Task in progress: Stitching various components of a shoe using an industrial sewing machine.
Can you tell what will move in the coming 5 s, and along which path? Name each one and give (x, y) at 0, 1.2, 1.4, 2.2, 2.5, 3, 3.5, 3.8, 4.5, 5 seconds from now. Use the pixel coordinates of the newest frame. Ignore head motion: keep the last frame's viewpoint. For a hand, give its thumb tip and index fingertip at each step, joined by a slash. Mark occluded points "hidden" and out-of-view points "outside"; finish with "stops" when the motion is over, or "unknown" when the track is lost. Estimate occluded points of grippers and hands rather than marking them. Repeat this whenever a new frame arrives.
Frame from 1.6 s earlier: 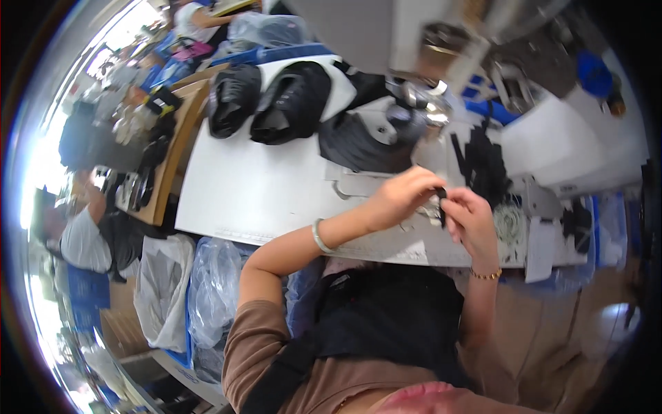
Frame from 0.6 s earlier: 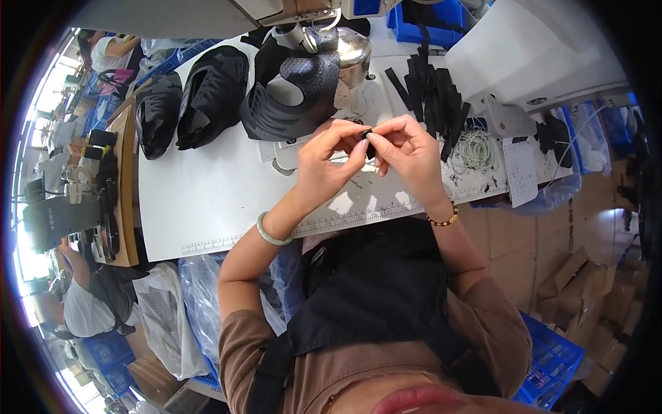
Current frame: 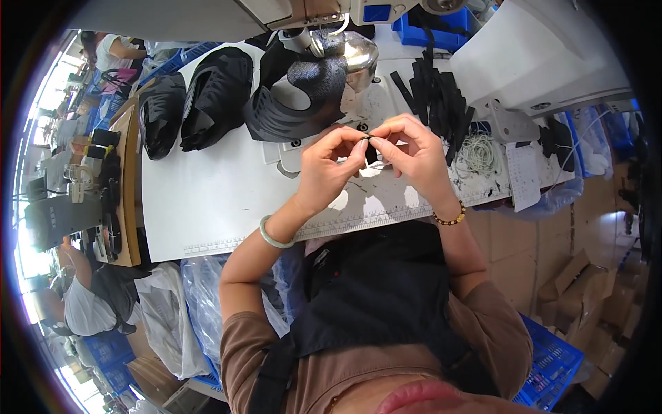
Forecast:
black shoe upper: (296, 95) (296, 95) (296, 95) (312, 115) (310, 112) (305, 114) (303, 114) (302, 113) (297, 114) (302, 114)
black webbing strip: (370, 149) (377, 151) (376, 152) (325, 72) (323, 73) (328, 71) (328, 73) (328, 72) (321, 68) hidden
left hand: (365, 145)/(366, 142) (359, 151)/(358, 152) (357, 154)/(356, 153) (302, 76)/(305, 83) (307, 71)/(305, 81) (315, 69)/(305, 84) (315, 70)/(304, 81) (316, 70)/(306, 78) (308, 60)/(312, 60) (303, 53)/(308, 54)
right hand: (377, 143)/(377, 136) (382, 168)/(375, 140) (378, 167)/(374, 141) (343, 109)/(350, 83) (343, 110)/(336, 73) (344, 109)/(338, 73) (346, 110)/(339, 76) (343, 110)/(340, 74) (337, 105)/(336, 72) (348, 89)/(370, 76)

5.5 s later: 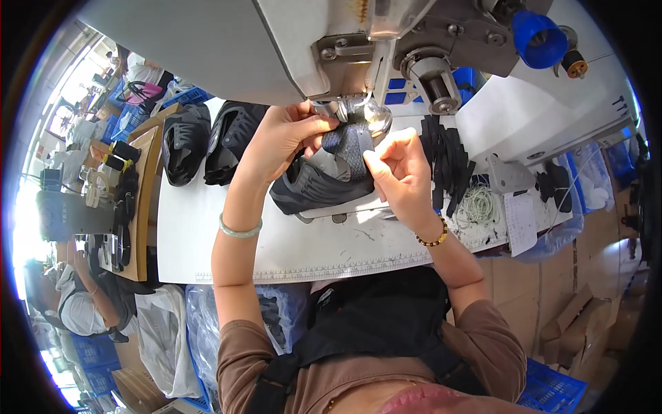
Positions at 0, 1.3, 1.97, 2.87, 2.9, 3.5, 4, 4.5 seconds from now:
black shoe upper: (325, 174) (247, 208) (252, 207) (243, 235) (245, 236) (245, 226) (263, 235) (185, 145)
black webbing strip: hidden (264, 179) (301, 194) (289, 251) (290, 252) (295, 244) (325, 309) (185, 191)
left hand: (328, 118)/(331, 120) (276, 230)/(289, 220) (279, 209)/(281, 200) (267, 267)/(285, 272) (269, 267)/(286, 270) (268, 258)/(293, 256) (219, 234)/(227, 218) (155, 150)/(149, 151)
right hand: (368, 159)/(385, 150) (270, 187)/(276, 173) (315, 228)/(283, 231) (284, 269)/(273, 263) (288, 266)/(278, 258) (294, 248)/(283, 236) (328, 301)/(311, 300) (327, 256)/(311, 252)

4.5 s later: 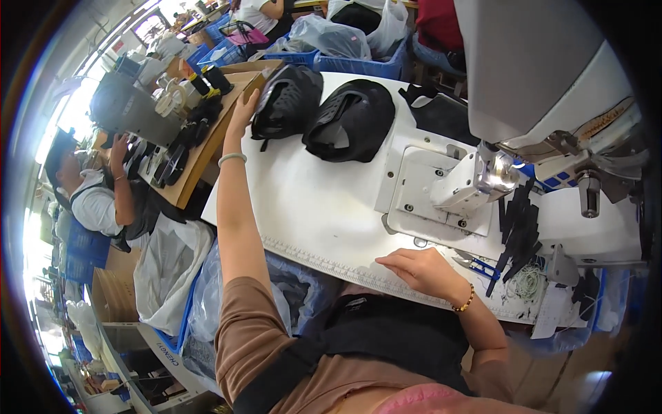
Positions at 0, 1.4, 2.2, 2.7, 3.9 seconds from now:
black shoe upper: (350, 121) (374, 240) (460, 177) stops
left hand: (257, 91)/(247, 90) (382, 256)/(384, 252) (463, 121)/(468, 127) (439, 201)/(443, 190) (479, 241)/(486, 233)
right hand: (395, 270)/(383, 260) (392, 285)/(398, 289) (476, 194)/(472, 192) (501, 213)/(507, 215) (493, 244)/(495, 240)

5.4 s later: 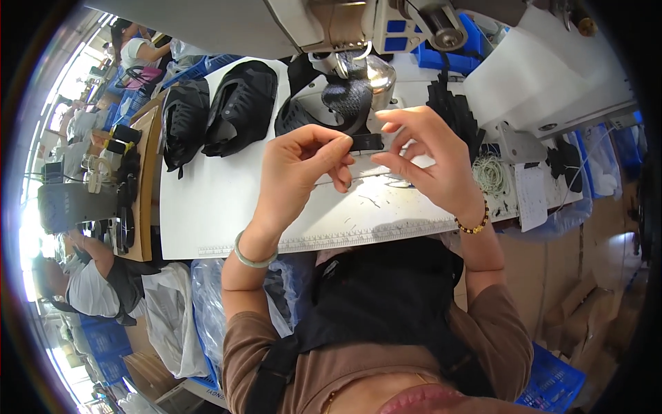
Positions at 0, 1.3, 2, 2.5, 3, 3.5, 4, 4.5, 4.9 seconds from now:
black shoe upper: (326, 101) (332, 125) (331, 127) (327, 130) (331, 134) (335, 138) (334, 143) (304, 169) (248, 188)
black webbing strip: (366, 142) (342, 88) (349, 87) (348, 88) hidden hidden hidden hidden (250, 175)
left hand: (341, 139)/(346, 143) (328, 85)/(328, 97) (336, 86)/(329, 96) (334, 81)/(335, 85) (330, 77)/(335, 79) (323, 70)/(324, 77) (336, 75)/(338, 83) (301, 169)/(290, 169) (205, 200)/(197, 192)
right hand: (379, 154)/(381, 123) (361, 122)/(359, 90) (362, 119)/(361, 91) (361, 116)/(361, 91) (363, 116)/(380, 97) (370, 108)/(390, 97) (390, 108)/(402, 99) (331, 172)/(311, 130) (267, 182)/(270, 173)

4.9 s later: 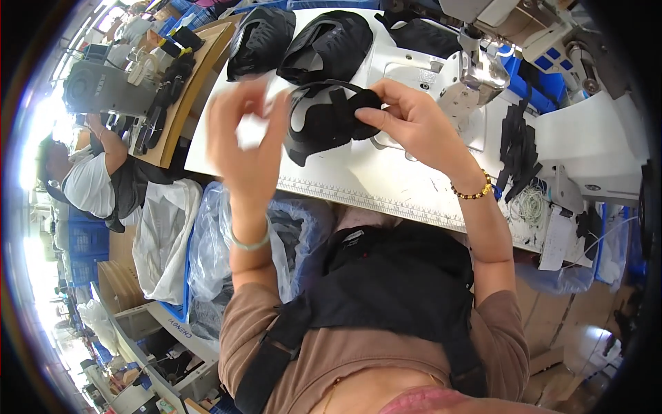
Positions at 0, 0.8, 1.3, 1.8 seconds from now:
black shoe upper: (329, 119) (322, 120) (331, 117) (322, 136)
black webbing strip: (340, 107) (354, 99) (357, 129) (341, 220)
left hand: (285, 111)/(279, 99) (353, 128)/(360, 123) (344, 140)/(346, 126) (265, 129)/(284, 110)
right hand: (358, 119)/(361, 114) (365, 113)/(357, 93) (381, 159)/(361, 145) (366, 210)/(348, 199)

